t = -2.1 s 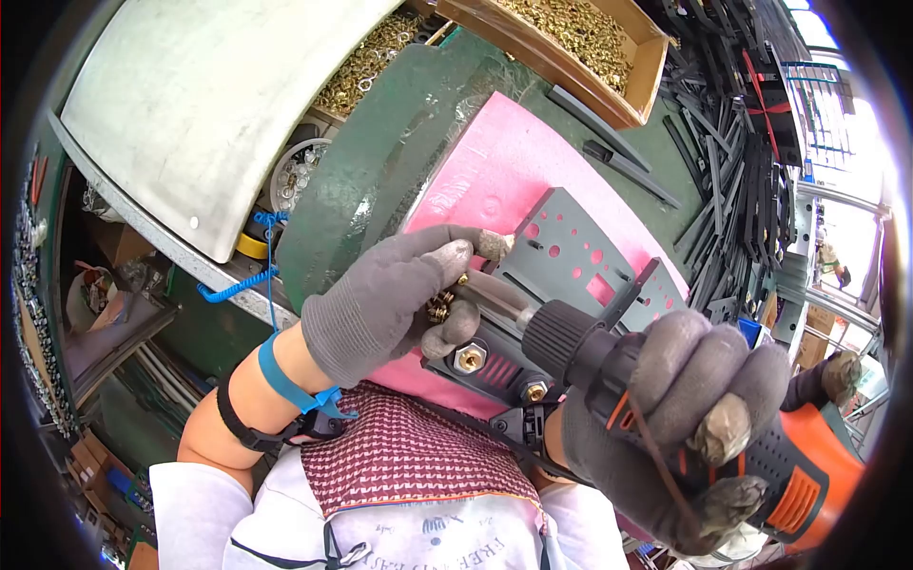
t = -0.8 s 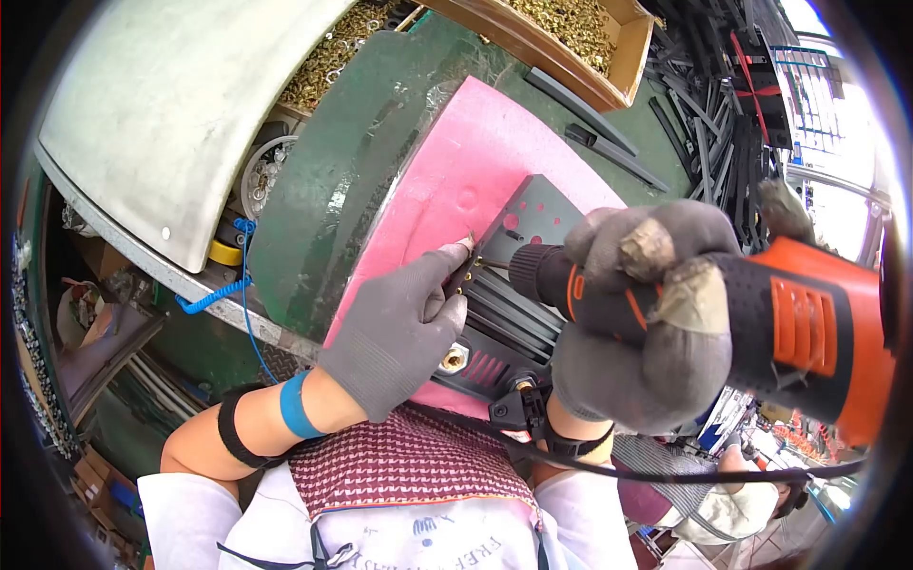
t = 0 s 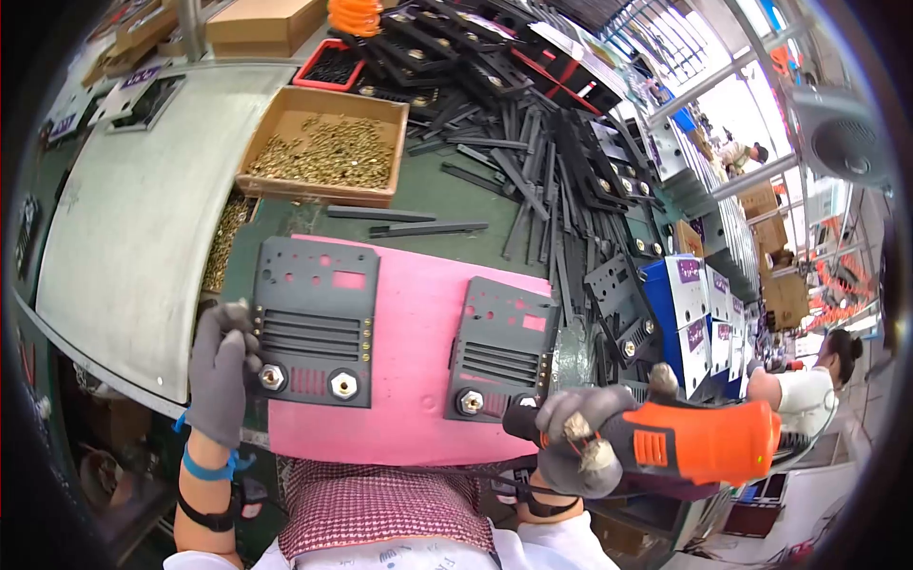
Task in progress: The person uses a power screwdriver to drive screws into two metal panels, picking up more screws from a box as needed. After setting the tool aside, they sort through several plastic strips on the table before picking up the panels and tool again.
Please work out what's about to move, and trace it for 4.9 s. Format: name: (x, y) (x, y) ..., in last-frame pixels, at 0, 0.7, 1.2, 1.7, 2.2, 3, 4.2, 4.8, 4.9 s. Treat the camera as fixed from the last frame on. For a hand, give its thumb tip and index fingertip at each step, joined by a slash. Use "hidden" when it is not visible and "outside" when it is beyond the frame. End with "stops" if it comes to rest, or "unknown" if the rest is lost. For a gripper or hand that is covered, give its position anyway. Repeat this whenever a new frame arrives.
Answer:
orange and black electric screwdriver: (642, 435) (651, 421) (605, 414) (611, 412) (596, 400) (577, 373) (563, 379) (572, 381) (573, 382)
handful of brass screws: (251, 342) (468, 400) (448, 398) (455, 391) (456, 385) hidden (427, 387) (435, 376) (434, 376)
left hand: (248, 334)/(254, 315) (467, 374)/(471, 406) (447, 379)/(459, 404) (455, 375)/(463, 402) (458, 357)/(471, 392) (452, 392)/(445, 356) (426, 360)/(448, 355) (435, 343)/(454, 380) (434, 341)/(455, 379)
right hand: (594, 454)/(592, 416) (633, 459)/(626, 432) (619, 436)/(614, 418) (612, 449)/(607, 416) (596, 432)/(593, 405) (582, 399)/(571, 367) (580, 406)/(574, 376) (583, 422)/(587, 384) (585, 420)/(588, 382)

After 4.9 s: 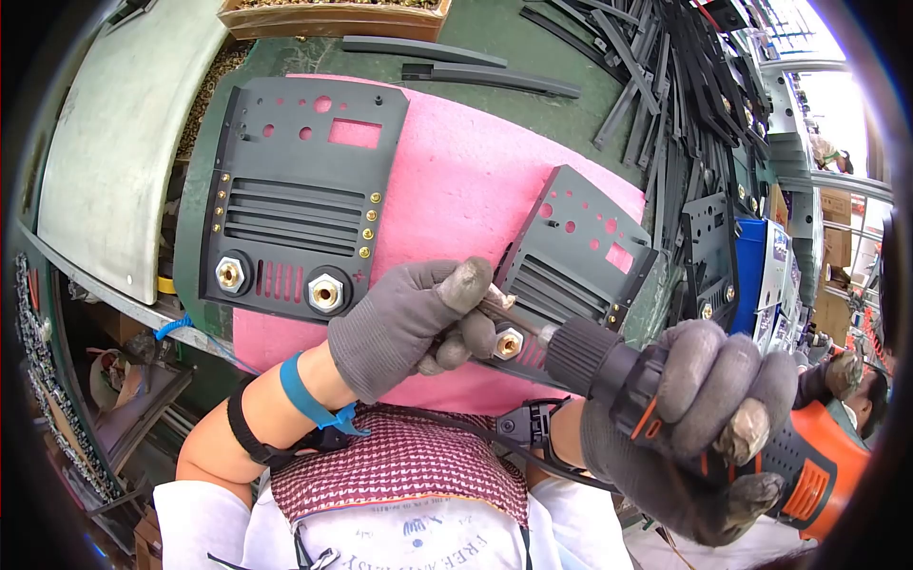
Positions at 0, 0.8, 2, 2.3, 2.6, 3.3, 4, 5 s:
orange and black electric screwdriver: (720, 427) (701, 339) (719, 383) (729, 383) (732, 391) (709, 292) (731, 358) (747, 387)
handful of brass screws: (464, 306) hidden (468, 298) (486, 275) (482, 280) (481, 281) (480, 281) (493, 266)
left hand: (475, 249)/(496, 315) (490, 323)/(489, 263) (466, 274)/(496, 256) (483, 238)/(500, 263) (484, 221)/(493, 297) (498, 317)/(492, 257) (476, 261)/(503, 246) (487, 232)/(514, 282)
right hand: (715, 522)/(740, 436) (727, 401)/(704, 306) (735, 474)/(747, 381) (769, 480)/(768, 384) (728, 506)/(753, 399) (746, 317)/(706, 243) (728, 435)/(739, 342) (761, 497)/(781, 401)

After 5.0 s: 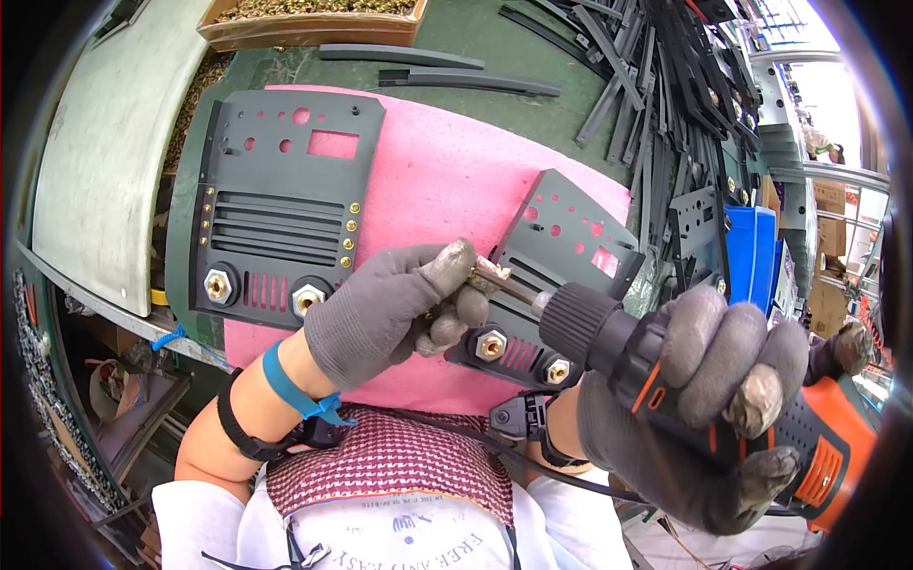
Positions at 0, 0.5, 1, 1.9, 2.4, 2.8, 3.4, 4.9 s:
orange and black electric screwdriver: (720, 399) (716, 389) (702, 296) (723, 417) (723, 400) (716, 404) (709, 405) (708, 419)
left hand: (462, 240)/(493, 287) (480, 235)/(503, 264) (487, 302)/(485, 241) (449, 299)/(447, 242) (447, 295)/(442, 244) (445, 295)/(443, 243) (445, 295)/(441, 245) (446, 292)/(448, 245)
right hand: (732, 511)/(757, 414) (737, 486)/(741, 388) (703, 271)/(667, 213) (711, 448)/(714, 383) (718, 417)/(717, 375) (689, 443)/(708, 386) (700, 402)/(712, 385) (674, 426)/(675, 423)

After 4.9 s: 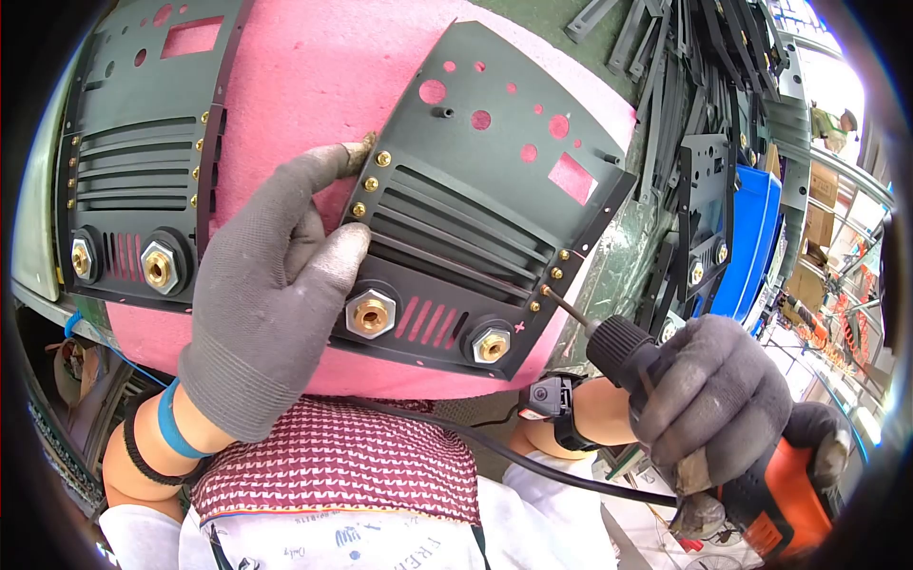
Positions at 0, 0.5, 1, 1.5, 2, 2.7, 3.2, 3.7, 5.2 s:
orange and black electric screwdriver: (720, 449) (720, 453) (717, 452) (756, 419) (742, 424) hidden hidden hidden hidden
right hand: (689, 482)/(688, 472) (666, 512)/(682, 479) (650, 521)/(731, 477) (752, 482)/(808, 379) (716, 490)/(747, 415) unknown

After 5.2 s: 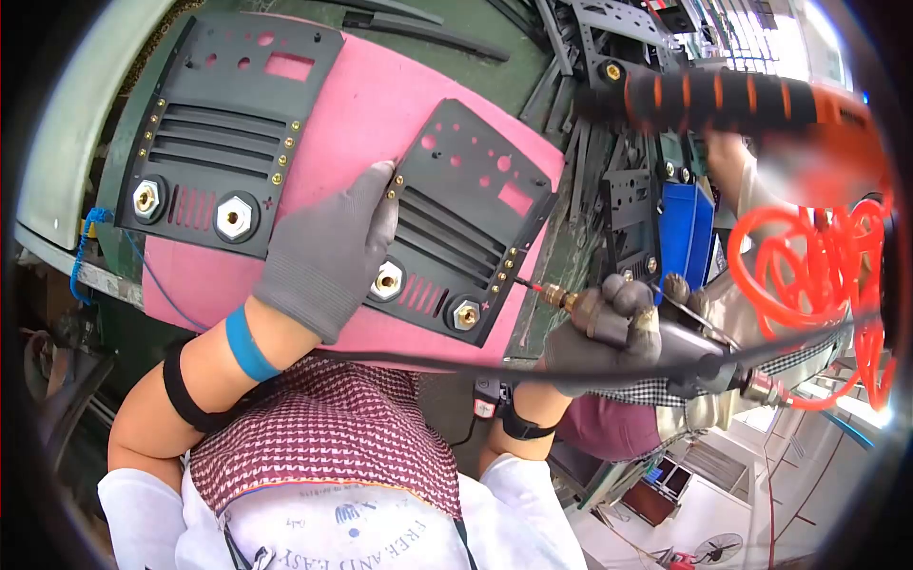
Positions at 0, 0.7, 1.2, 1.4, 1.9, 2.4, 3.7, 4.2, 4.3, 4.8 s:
silver pneumatic screwdriver: (663, 339) (664, 314) (662, 297) (664, 300) (660, 297) (653, 302) (646, 333) (647, 331) (644, 332) (648, 322)
right hand: (643, 322)/(631, 301) (630, 292)/(655, 254) (633, 273)/(681, 248) (618, 271)/(676, 249) (631, 296)/(675, 244) (625, 308)/(688, 239) (605, 334)/(660, 286) (603, 332)/(659, 285) (602, 331)/(657, 288) (605, 317)/(662, 264)

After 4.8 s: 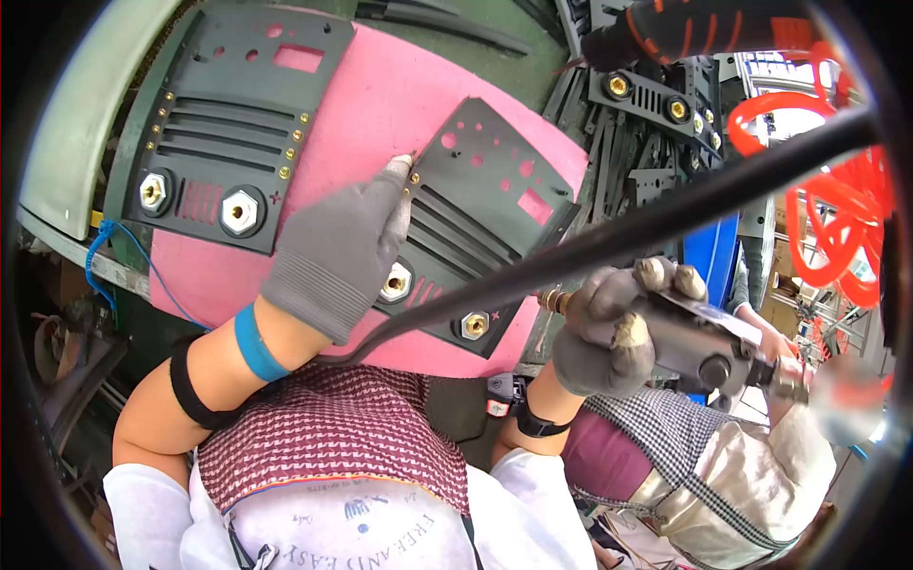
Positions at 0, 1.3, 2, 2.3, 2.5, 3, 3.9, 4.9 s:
dark vented panel with brass sockets: (237, 125) (237, 125) (234, 111) (235, 102) (345, 105) (498, 223) (768, 8) hidden
pair of dark plastic strips: (442, 20) (442, 20) (442, 20) (442, 20) (442, 20) (442, 20) (451, 22) (518, 107)
left hand: (402, 200)/(400, 163) (108, 74)/(130, 60) (133, 102)/(135, 91) (138, 128)/(152, 79) (203, 113)/(229, 43) (413, 215)/(402, 151) (429, 14)/outside (485, 74)/(540, 41)

